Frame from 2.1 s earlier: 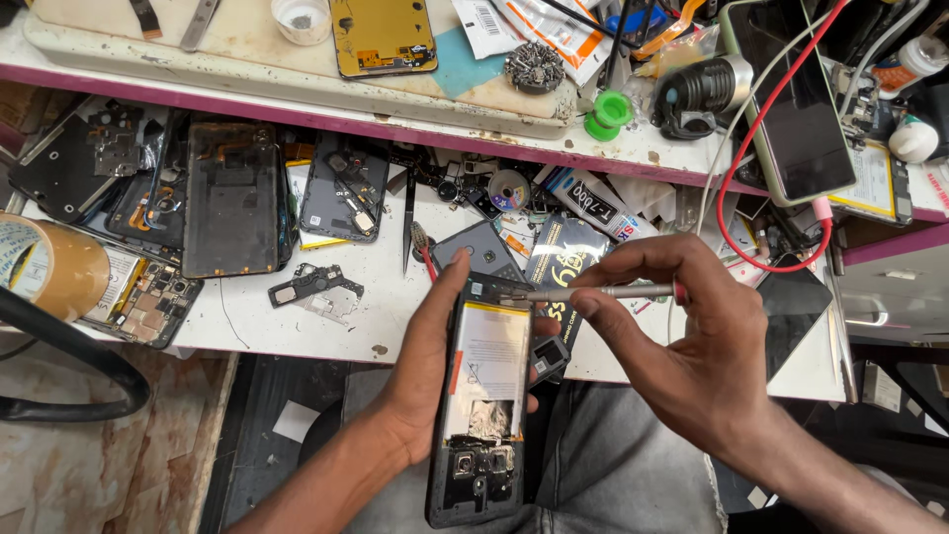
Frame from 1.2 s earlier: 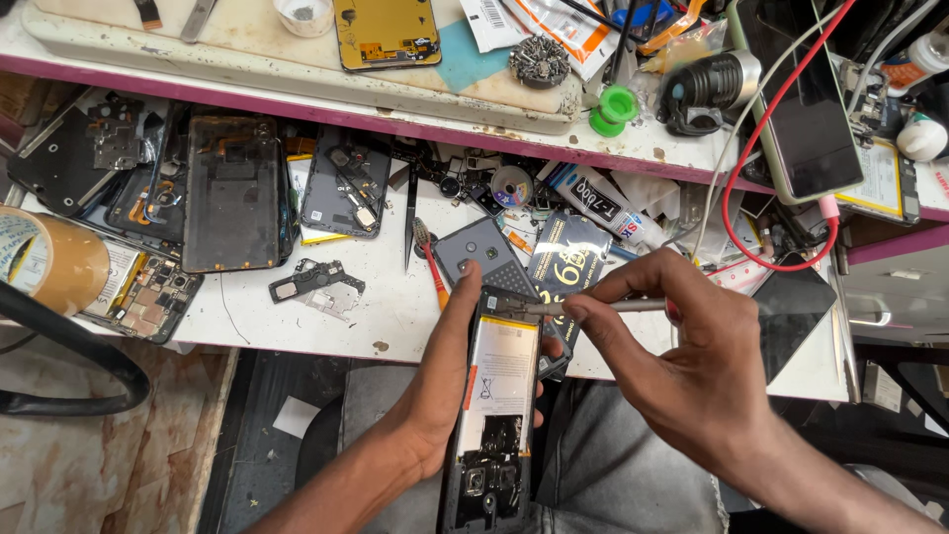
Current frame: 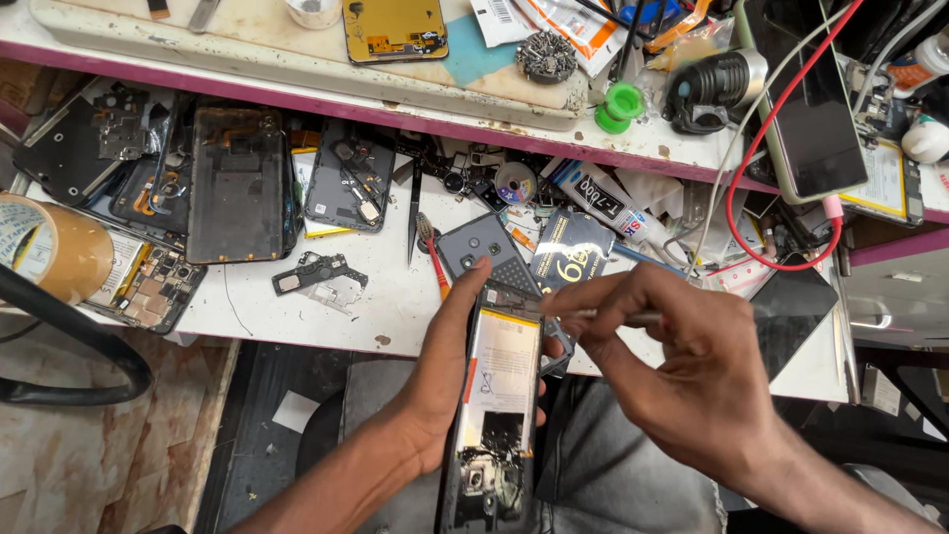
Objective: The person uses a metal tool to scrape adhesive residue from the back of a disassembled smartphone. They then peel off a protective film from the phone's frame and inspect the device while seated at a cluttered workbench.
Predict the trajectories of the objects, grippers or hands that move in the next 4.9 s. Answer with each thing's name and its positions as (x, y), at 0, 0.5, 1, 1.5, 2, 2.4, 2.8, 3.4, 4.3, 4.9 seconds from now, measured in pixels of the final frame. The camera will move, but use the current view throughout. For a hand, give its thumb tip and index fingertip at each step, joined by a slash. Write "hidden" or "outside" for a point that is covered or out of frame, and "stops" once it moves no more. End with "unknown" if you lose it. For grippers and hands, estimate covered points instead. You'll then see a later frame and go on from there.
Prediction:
silver precision screwdriver with red cap: (596, 314) (586, 301) (594, 293) (594, 289) (599, 294) (599, 290) (594, 293) (604, 289) (613, 283) (553, 385)
left hand: (475, 265)/(553, 318) (473, 261)/(552, 321) (476, 260)/(559, 311) (478, 262)/(554, 319) (482, 263)/(563, 319) (483, 262)/(560, 316) (478, 261)/(559, 318) (482, 263)/(561, 321) (468, 257)/(540, 315) (493, 276)/(550, 338)
right hand: (583, 331)/(590, 326) (567, 329)/(587, 303) (577, 307)/(594, 278) (580, 313)/(595, 270) (577, 307)/(596, 274) (580, 306)/(596, 272) (577, 313)/(591, 280) (577, 305)/(604, 258) (585, 298)/(610, 259) (548, 330)/(537, 316)

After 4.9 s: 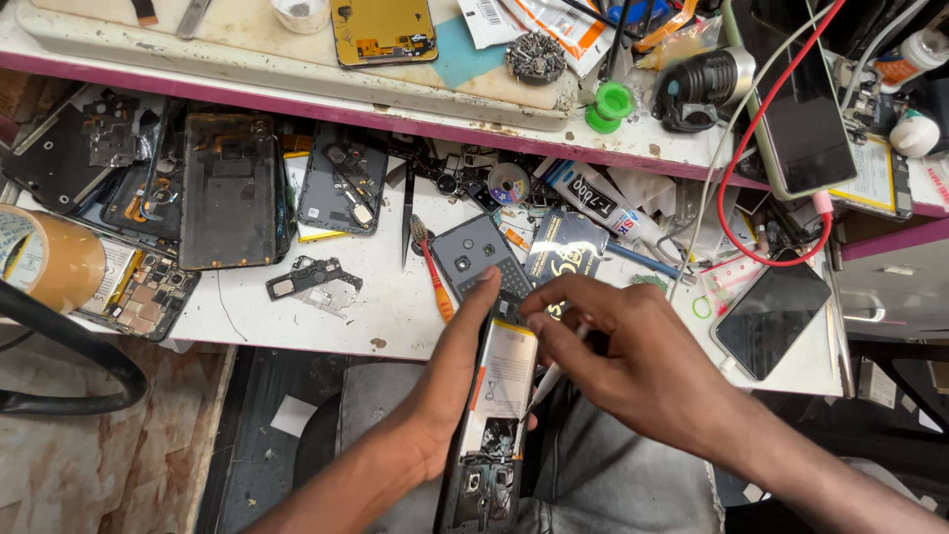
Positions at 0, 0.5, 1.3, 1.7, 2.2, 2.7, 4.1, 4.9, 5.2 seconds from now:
silver precision screwdriver with red cap: (547, 383) (615, 361) hidden hidden hidden hidden (637, 291) (628, 309) (607, 303)
left hand: (486, 275)/(544, 336) (480, 270)/(547, 331) (477, 270)/(538, 349) (488, 283)/(546, 352) (491, 294)/(548, 351) (482, 272)/(539, 353) (479, 261)/(575, 328) (484, 268)/(574, 333) (477, 267)/(558, 328)
right hand: (542, 328)/(530, 314) (589, 276)/(577, 300) (538, 330)/(535, 317) (521, 344)/(518, 321) (516, 352)/(528, 330) (544, 331)/(552, 318) (607, 293)/(677, 263) (587, 308)/(649, 287) (572, 309)/(608, 292)

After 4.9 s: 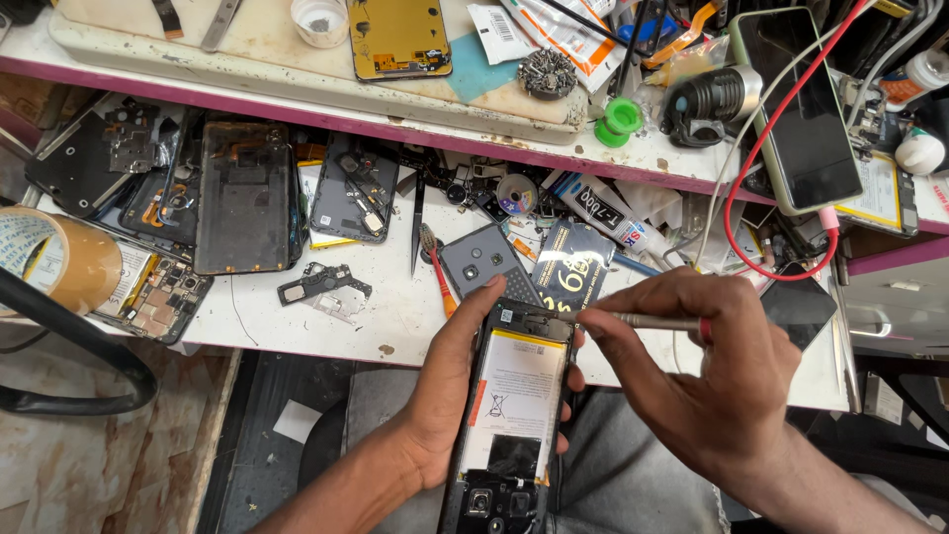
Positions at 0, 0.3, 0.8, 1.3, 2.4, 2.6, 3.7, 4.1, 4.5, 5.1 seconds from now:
disassembled black smartphone: (510, 421) (505, 419) (502, 419) (504, 420) (497, 412) (494, 402) (501, 414) (507, 424) (512, 433) (518, 438)
silver precision screwdriver with red cap: (635, 320) (613, 314) (595, 302) (618, 282) (636, 274) (624, 275) (614, 299) (609, 303) (621, 316) (620, 311)
left hand: (491, 278)/(580, 343) (483, 277)/(563, 338) (481, 276)/(561, 338) (482, 277)/(562, 340) (464, 270)/(538, 325) (439, 262)/(525, 294) (479, 270)/(562, 322) (493, 280)/(574, 335) (502, 292)/(569, 343) (506, 298)/(580, 358)
right hand: (593, 319)/(656, 299) (579, 320)/(615, 304) (590, 325)/(605, 296) (599, 294)/(610, 249) (605, 285)/(622, 239) (593, 286)/(611, 242) (599, 305)/(624, 267) (593, 308)/(616, 271) (583, 312)/(614, 295) (589, 336)/(593, 304)

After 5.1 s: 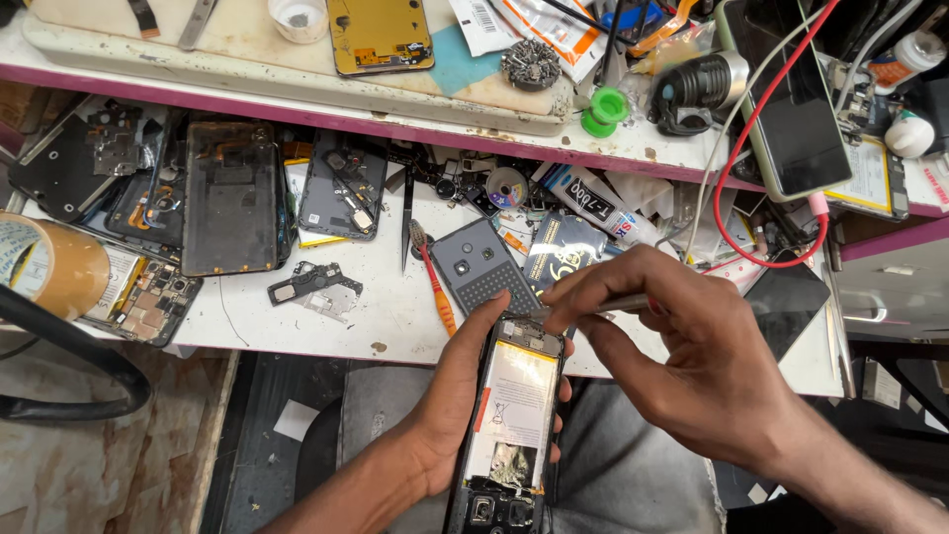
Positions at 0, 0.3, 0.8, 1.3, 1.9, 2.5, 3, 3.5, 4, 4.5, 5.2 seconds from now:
disassembled black smartphone: (510, 435) (513, 431) (506, 429) (508, 430) (504, 430) (503, 425) (501, 425) (501, 424) (498, 420) (493, 408) (486, 399)
silver precision screwdriver with red cap: (608, 306) (607, 299) (585, 308) (604, 300) (608, 289) (588, 298) (593, 305) (606, 286) (584, 288) (613, 274) (599, 282)
left hand: (496, 295)/(572, 353) (498, 292)/(575, 349) (488, 290)/(566, 346) (496, 293)/(566, 351) (495, 292)/(568, 351) (492, 288)/(569, 347) (489, 290)/(562, 346) (486, 289)/(562, 343) (484, 285)/(553, 345) (450, 272)/(518, 322) (432, 262)/(517, 297)
right hand: (578, 331)/(581, 299) (576, 305)/(604, 275) (568, 323)/(593, 306) (570, 325)/(591, 294) (573, 304)/(607, 263) (574, 321)/(587, 281) (567, 329)/(585, 273) (577, 302)/(599, 246) (581, 313)/(587, 235) (589, 290)/(605, 234) (577, 294)/(582, 249)

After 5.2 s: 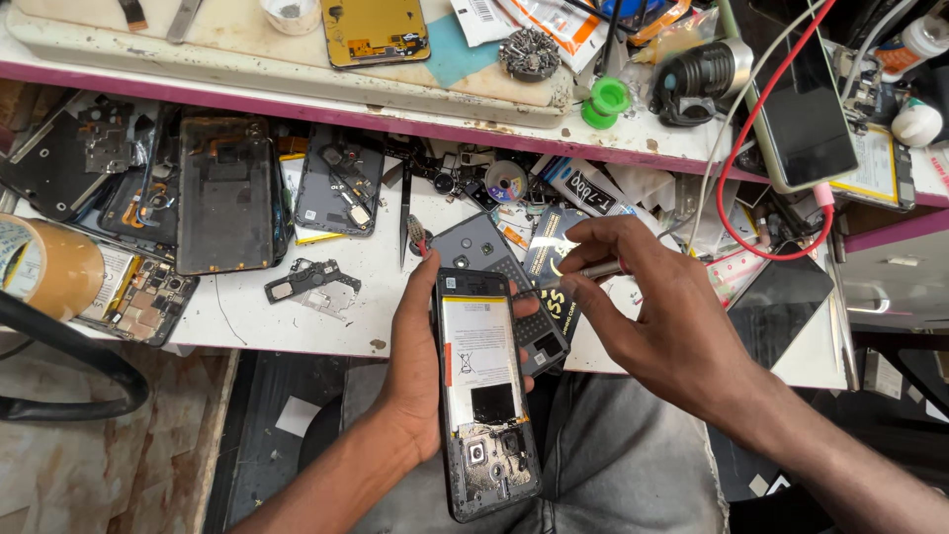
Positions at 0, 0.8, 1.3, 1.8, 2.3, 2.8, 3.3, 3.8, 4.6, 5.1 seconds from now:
disassembled black smartphone: (483, 392) (446, 363) (466, 376) (472, 379) (465, 378) (455, 375) (438, 340) (421, 301) (411, 286) (423, 302)
silver precision screwdriver with red cap: (596, 271) (639, 284) (617, 266) (620, 276) (630, 293) (640, 308) stops
left hand: (427, 253)/(514, 289) (377, 225)/(467, 267) (407, 224)/(520, 275) (419, 228)/(529, 283) (401, 224)/(515, 275) (388, 227)/(506, 276) (371, 233)/(467, 276) (362, 234)/(452, 265) stops
right hand: (574, 285)/(579, 239) (641, 224)/(650, 161) (602, 238)/(613, 169) (589, 234)/(577, 185) (610, 285)/(611, 243) (607, 297)/(607, 253) (638, 278)/(628, 268) outside (915, 49)/outside (939, 37)/outside

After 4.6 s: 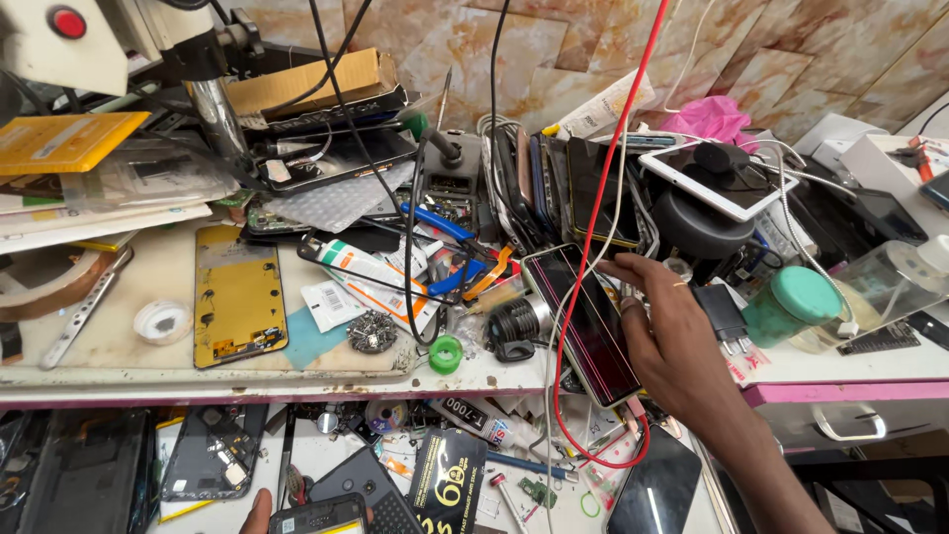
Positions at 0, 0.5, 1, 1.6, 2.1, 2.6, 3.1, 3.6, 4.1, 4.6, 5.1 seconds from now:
disassembled black smartphone: (319, 521) outside outside outside outside outside outside outside outside outside outside
left hand: (271, 467)/(361, 477) (272, 475)/(363, 478) (276, 477)/(364, 478) (276, 477)/(361, 478) (285, 480)/(372, 471) (358, 500)/(395, 491) (362, 499)/(431, 529) outside/(392, 474) (371, 522)/(394, 492) (361, 521)/(371, 486) (366, 511)/(377, 492)
right hand: (631, 301)/(624, 260) (641, 294)/(644, 265) (617, 314)/(614, 268) (614, 326)/(606, 273) (695, 349)/(714, 332) outside outside outside/(441, 485) (490, 512)/outside (625, 405)/(616, 417) (566, 359)/(611, 268)

